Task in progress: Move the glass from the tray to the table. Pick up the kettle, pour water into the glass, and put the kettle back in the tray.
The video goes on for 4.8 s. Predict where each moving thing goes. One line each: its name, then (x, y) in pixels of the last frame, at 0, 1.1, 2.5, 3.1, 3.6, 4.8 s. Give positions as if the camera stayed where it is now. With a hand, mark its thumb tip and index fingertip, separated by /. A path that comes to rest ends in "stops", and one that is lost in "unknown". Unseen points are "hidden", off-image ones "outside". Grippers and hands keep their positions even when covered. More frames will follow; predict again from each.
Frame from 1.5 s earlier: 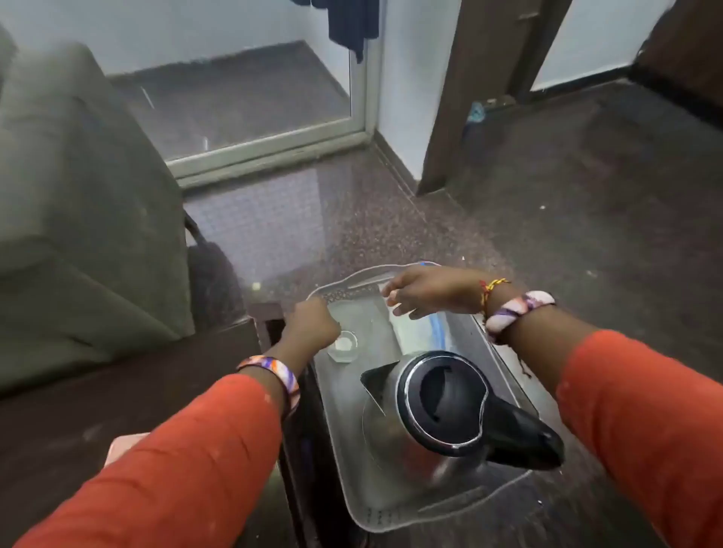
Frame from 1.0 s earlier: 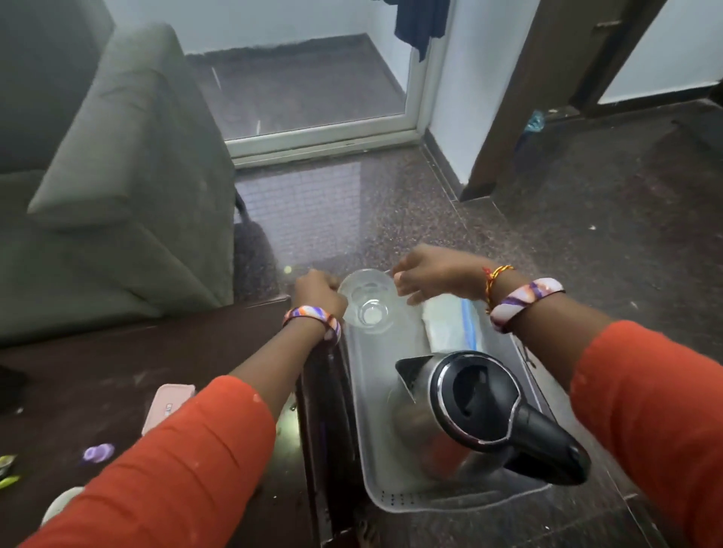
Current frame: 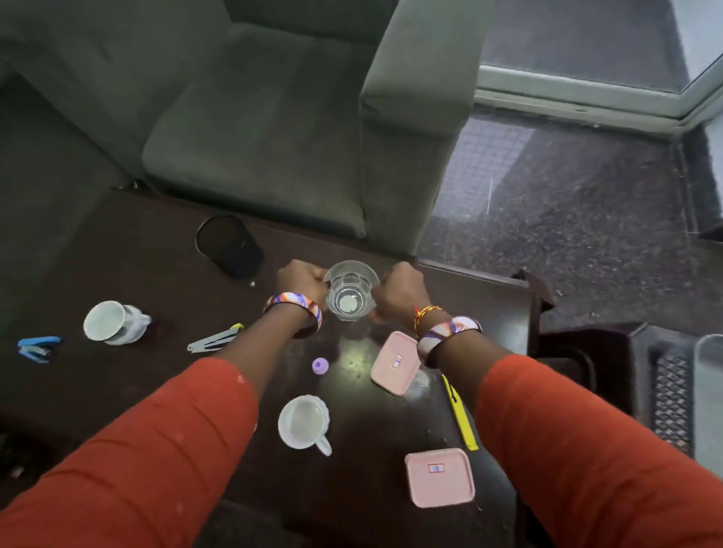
clear drinking glass: (350, 290) (339, 307) stops
steel electric kettle: outside outside outside (447, 311) (441, 326) (443, 321)
left hand: (335, 286)/(335, 281) (711, 437)/(689, 418) outside (277, 297)/(292, 289) (229, 316)/(247, 310) (249, 317)/(266, 312)
right hand: (381, 292)/(374, 299) (696, 417)/(650, 393) unknown

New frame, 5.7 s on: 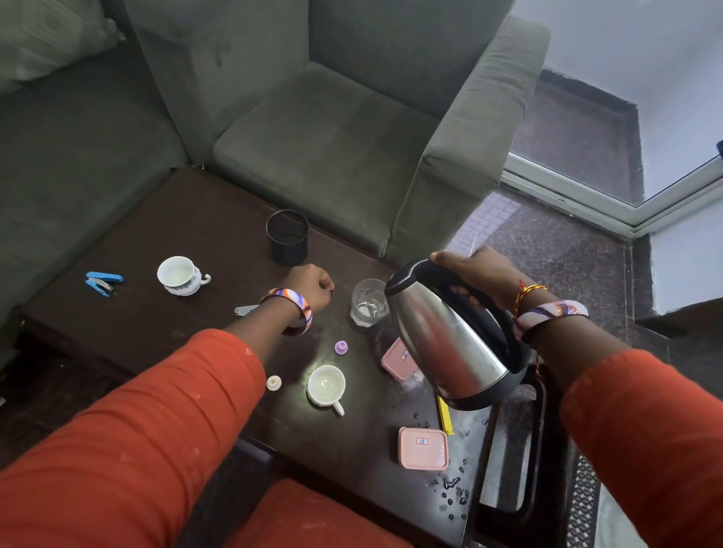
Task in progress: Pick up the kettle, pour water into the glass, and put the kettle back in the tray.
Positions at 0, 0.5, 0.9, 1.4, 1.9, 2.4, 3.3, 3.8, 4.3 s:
steel electric kettle: (452, 334) (454, 335) (456, 336) (457, 336) (457, 335) (454, 336) (475, 353) (705, 485) outside
left hand: (323, 288)/(330, 291) (324, 290)/(331, 291) (326, 290)/(332, 291) (324, 292)/(330, 294) (325, 293)/(331, 293) (321, 295)/(327, 296) (350, 300)/(356, 301) (523, 358)/(518, 355) (667, 459)/(658, 454)
right hand: (433, 253)/(453, 286) (430, 256)/(451, 288) (431, 257)/(454, 288) (428, 258)/(454, 290) (427, 255)/(452, 284) (422, 255)/(451, 290) (551, 294)/(521, 327) outside outside

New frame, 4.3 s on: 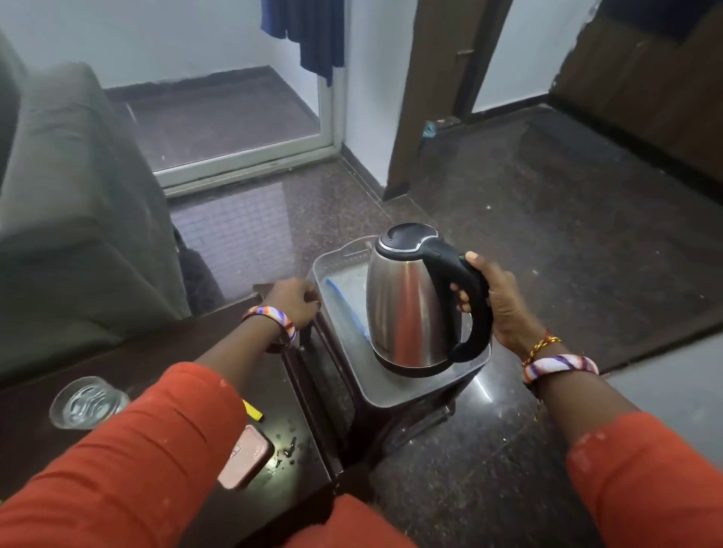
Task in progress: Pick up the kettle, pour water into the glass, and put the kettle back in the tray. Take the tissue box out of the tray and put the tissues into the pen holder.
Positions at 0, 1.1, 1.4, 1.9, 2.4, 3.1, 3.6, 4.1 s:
steel electric kettle: (415, 301) (421, 336) stops
clear zip bag with blue seal: (350, 299) (350, 299) (350, 299) (350, 299) (350, 299) (350, 299) (380, 281) (261, 265)
white folded tissues: (397, 286) (397, 286) (397, 286) (397, 286) (397, 286) (397, 286) (399, 280) (265, 251)
left hand: (311, 300)/(317, 299) (319, 313)/(320, 313) (342, 330)/(340, 334) (332, 321)/(331, 325) (329, 299)/(330, 299) (282, 312)/(285, 318) (268, 307)/(275, 309) (266, 261)/(260, 277)
right hand: (465, 252)/(452, 269) (458, 283)/(461, 308) (465, 287)/(472, 303) (471, 278)/(476, 297) (432, 240)/(429, 245) (345, 297)/(351, 321) (354, 309)/(355, 298) (260, 284)/(260, 274)

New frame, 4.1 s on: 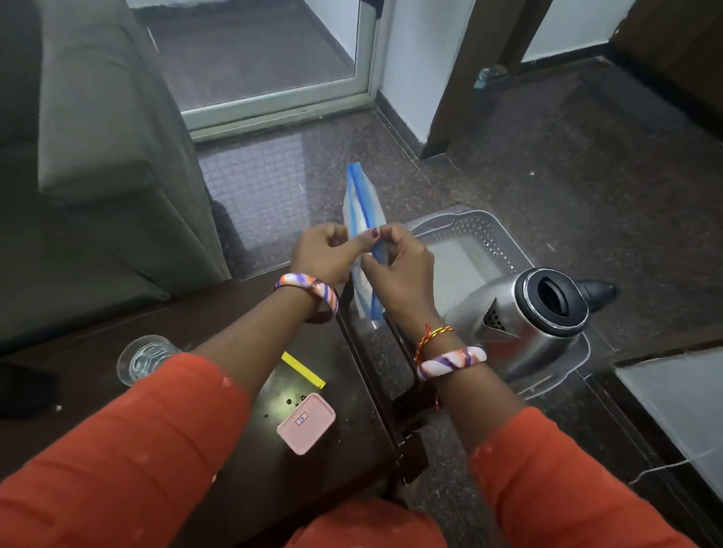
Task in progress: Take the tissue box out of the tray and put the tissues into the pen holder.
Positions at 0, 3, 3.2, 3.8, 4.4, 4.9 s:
clear zip bag with blue seal: (364, 232) outside outside outside outside outside
white folded tissues: (357, 215) outside outside outside outside outside
left hand: (379, 228)/(365, 245) outside outside outside outside outside
right hand: (365, 253)/(366, 242) outside outside outside outside outside

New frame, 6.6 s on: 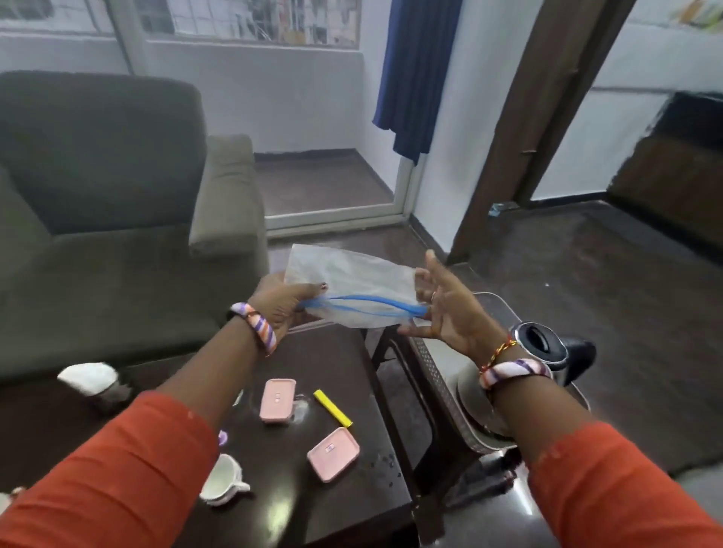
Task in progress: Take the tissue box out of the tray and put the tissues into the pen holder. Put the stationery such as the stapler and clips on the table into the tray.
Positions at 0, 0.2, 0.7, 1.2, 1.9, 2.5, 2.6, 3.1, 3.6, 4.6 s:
clear zip bag with blue seal: (356, 288) (420, 278) (465, 300) (454, 337) (457, 338) stops
yellow and silver stapler: (104, 476) (104, 476) (104, 476) (104, 476) (104, 476) (104, 476) (104, 476) (104, 476) (123, 462) (283, 390)
long yellow clip: (332, 408) (332, 408) (332, 408) (332, 408) (332, 408) (332, 408) (332, 408) (332, 408) (332, 408) (317, 399)
left hand: (325, 288)/(326, 279) (396, 269)/(398, 265) (454, 304)/(443, 303) (449, 331)/(423, 329) (368, 385)/(351, 383) outside outside outside/(105, 547) (104, 486)/(108, 440) (286, 392)/(276, 376)
right hand: (414, 261)/(395, 277) (453, 284)/(474, 259) (515, 292)/(506, 288) (494, 328)/(480, 324) (376, 356)/(357, 362) outside (244, 543)/(252, 542) (169, 504)/(176, 504) (150, 449)/(160, 454) (321, 400)/(322, 392)

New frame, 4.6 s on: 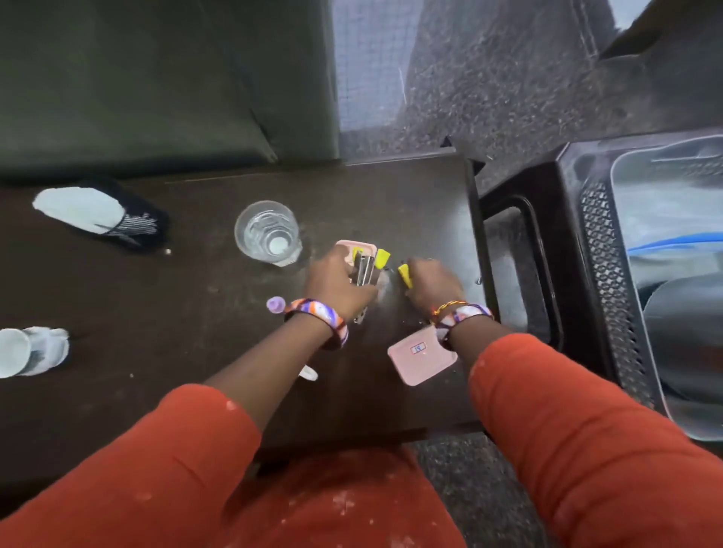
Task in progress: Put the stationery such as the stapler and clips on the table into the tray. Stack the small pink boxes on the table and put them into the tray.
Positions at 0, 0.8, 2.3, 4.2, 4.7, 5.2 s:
yellow and silver stapler: (366, 271) (680, 191) (636, 187) hidden hidden hidden
long yellow clip: (406, 276) (699, 237) (639, 213) stops
small pink-lidded box: (356, 252) (356, 252) (356, 252) hidden hidden (699, 205)
small pink-lidded box: (421, 355) (421, 355) (412, 353) outside outside outside
left hand: (373, 283)/(357, 249) (675, 218)/(659, 189) (331, 273)/(327, 260) outside unknown
right hand: (414, 283)/(414, 268) (668, 239)/(694, 219) (388, 387)/(430, 313) outside unknown

